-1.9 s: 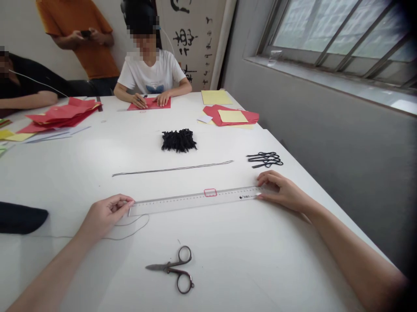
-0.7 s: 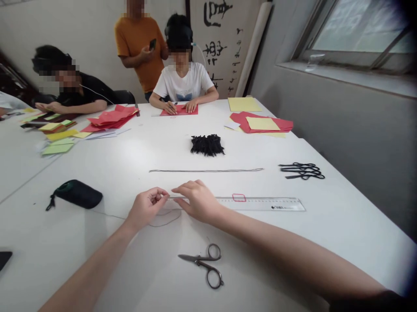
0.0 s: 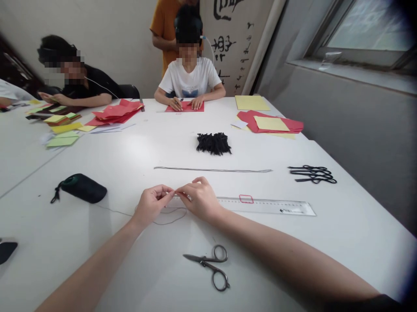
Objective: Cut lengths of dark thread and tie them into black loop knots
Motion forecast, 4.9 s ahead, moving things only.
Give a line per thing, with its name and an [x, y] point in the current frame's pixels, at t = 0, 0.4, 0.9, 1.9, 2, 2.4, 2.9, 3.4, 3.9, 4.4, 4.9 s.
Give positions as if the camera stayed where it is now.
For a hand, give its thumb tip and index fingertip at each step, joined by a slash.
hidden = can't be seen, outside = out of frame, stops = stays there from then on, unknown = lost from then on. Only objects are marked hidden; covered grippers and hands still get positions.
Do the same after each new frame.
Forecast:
small metal scissors: [209, 263] [209, 263] [209, 263] [209, 263] [209, 263] [209, 263] [209, 263] [209, 263] [209, 263] [203, 270] [172, 214]
length of dark thread: [231, 198] [177, 194] [182, 187] [180, 196] [180, 197] [180, 196] [179, 196] [179, 196] [218, 196] [224, 198] [223, 199]
length of dark thread: [169, 223] [168, 223] [168, 224] [168, 224] [168, 224] [168, 224] [168, 224] [168, 224] [168, 224] [166, 226] [156, 225]
left hand: [175, 192]/[173, 196] [168, 193]/[166, 195] [172, 192]/[170, 195] [170, 196]/[169, 198] [170, 196]/[169, 198] [169, 196]/[169, 198] [169, 196]/[168, 198] [169, 196]/[168, 198] [164, 193]/[164, 196] [155, 192]/[157, 192] [160, 196]/[162, 197]
right hand: [178, 192]/[177, 194] [189, 191]/[191, 196] [194, 185]/[193, 190] [190, 194]/[195, 199] [190, 195]/[195, 199] [191, 194]/[194, 198] [190, 194]/[194, 198] [190, 194]/[194, 199] [206, 242]/[211, 247] [226, 276]/[207, 270] [161, 210]/[166, 234]

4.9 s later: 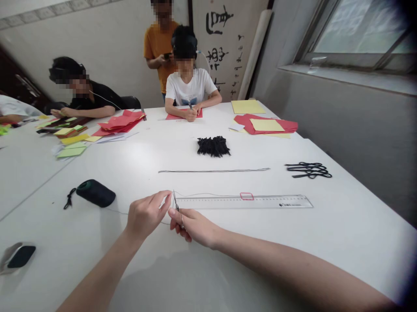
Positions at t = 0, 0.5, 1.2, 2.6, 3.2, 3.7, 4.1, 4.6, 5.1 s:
small metal scissors: [178, 212] [178, 213] [209, 235] [214, 243] stops
length of dark thread: [225, 196] [225, 196] [228, 196] [226, 199] [250, 206] [253, 205] [252, 203] [254, 204] [262, 202]
length of dark thread: [164, 223] [165, 223] [169, 224] [169, 224] [153, 220] [149, 220] stops
left hand: [167, 195]/[168, 196] [167, 196]/[169, 198] [161, 184]/[160, 189] [154, 180]/[153, 182] [206, 200]/[203, 209] [204, 204]/[201, 213] [206, 207]/[206, 214] [205, 205]/[203, 212] [209, 211]/[206, 218]
right hand: [168, 207]/[174, 230] [167, 212]/[176, 232] [219, 240]/[212, 236] [167, 200]/[167, 201] [203, 204]/[203, 210] [206, 204]/[205, 214] [207, 202]/[208, 209] [210, 200]/[205, 205] [212, 207]/[208, 211]

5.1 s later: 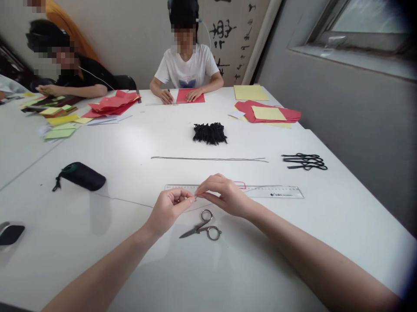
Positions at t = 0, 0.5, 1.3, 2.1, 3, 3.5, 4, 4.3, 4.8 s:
length of dark thread: [253, 191] [252, 191] [251, 191] [242, 193] [210, 154] [235, 184] [227, 194] [245, 169] [252, 174]
length of dark thread: [137, 203] [136, 203] [137, 203] [137, 204] [210, 154] [236, 185] [227, 194] [245, 170] [252, 174]
left hand: [197, 198]/[194, 205] [196, 197]/[193, 204] [194, 195]/[193, 201] [193, 193]/[192, 200] [144, 176]/[143, 179] [143, 181]/[146, 177] [249, 188]/[250, 192] [208, 190]/[210, 192] [196, 200]/[194, 202]
right hand: [201, 194]/[197, 198] [201, 195]/[197, 198] [202, 192]/[195, 193] [193, 192]/[191, 193] [295, 121]/[307, 130] [337, 141]/[338, 149] [254, 156]/[259, 165] [309, 137]/[317, 144] [339, 145]/[349, 145]

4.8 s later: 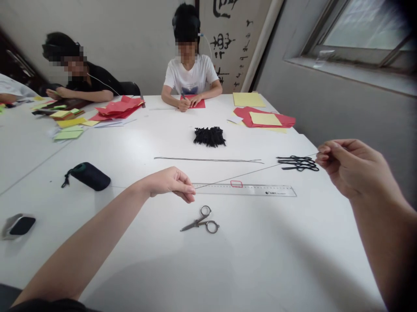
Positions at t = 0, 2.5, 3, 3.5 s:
length of dark thread: [248, 172] hidden [237, 144] [255, 151]
length of dark thread: [248, 172] hidden [237, 144] [255, 151]

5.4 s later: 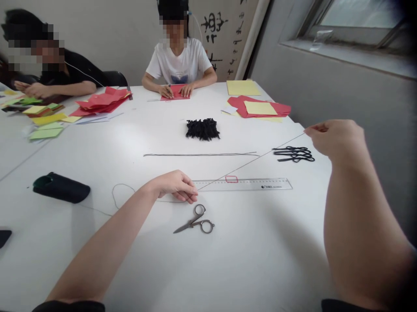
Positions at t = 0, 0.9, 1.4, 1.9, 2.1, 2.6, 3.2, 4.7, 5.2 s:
small metal scissors: [195, 222] [195, 222] [195, 222] [195, 222] [195, 222] [202, 227] [212, 218] stops
length of dark thread: [248, 163] [258, 167] [249, 175] [249, 180] stops
length of dark thread: [248, 163] [258, 167] [249, 175] [249, 180] stops

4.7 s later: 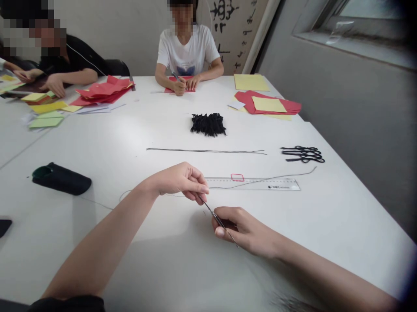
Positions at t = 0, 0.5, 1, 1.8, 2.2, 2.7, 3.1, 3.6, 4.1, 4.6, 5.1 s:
small metal scissors: [217, 218] [217, 218] [213, 236] stops
length of dark thread: [258, 180] [258, 181] [259, 181] [265, 181] [269, 180] [274, 182] [289, 178] [268, 183] [267, 184] [270, 183] [267, 184]
length of dark thread: [258, 180] [258, 181] [259, 181] [265, 181] [269, 180] [274, 182] [289, 178] [268, 183] [267, 184] [270, 183] [267, 184]
left hand: [212, 191]/[207, 195] [211, 190]/[206, 194] [209, 191]/[206, 196] [205, 195]/[202, 199] [209, 185]/[206, 190] [211, 193]/[208, 198] [205, 182]/[202, 186] [196, 156]/[203, 160] [196, 159]/[203, 163] [200, 158]/[207, 162] [200, 161]/[207, 166]
right hand: [212, 232]/[226, 234] [212, 232]/[229, 233] [226, 238]/[213, 235] [202, 196]/[198, 200] [220, 196]/[216, 199] [210, 191]/[206, 194] [219, 176]/[225, 183] [202, 165]/[202, 170] [202, 171]/[200, 173] [207, 165]/[206, 169] [203, 174]/[201, 178]

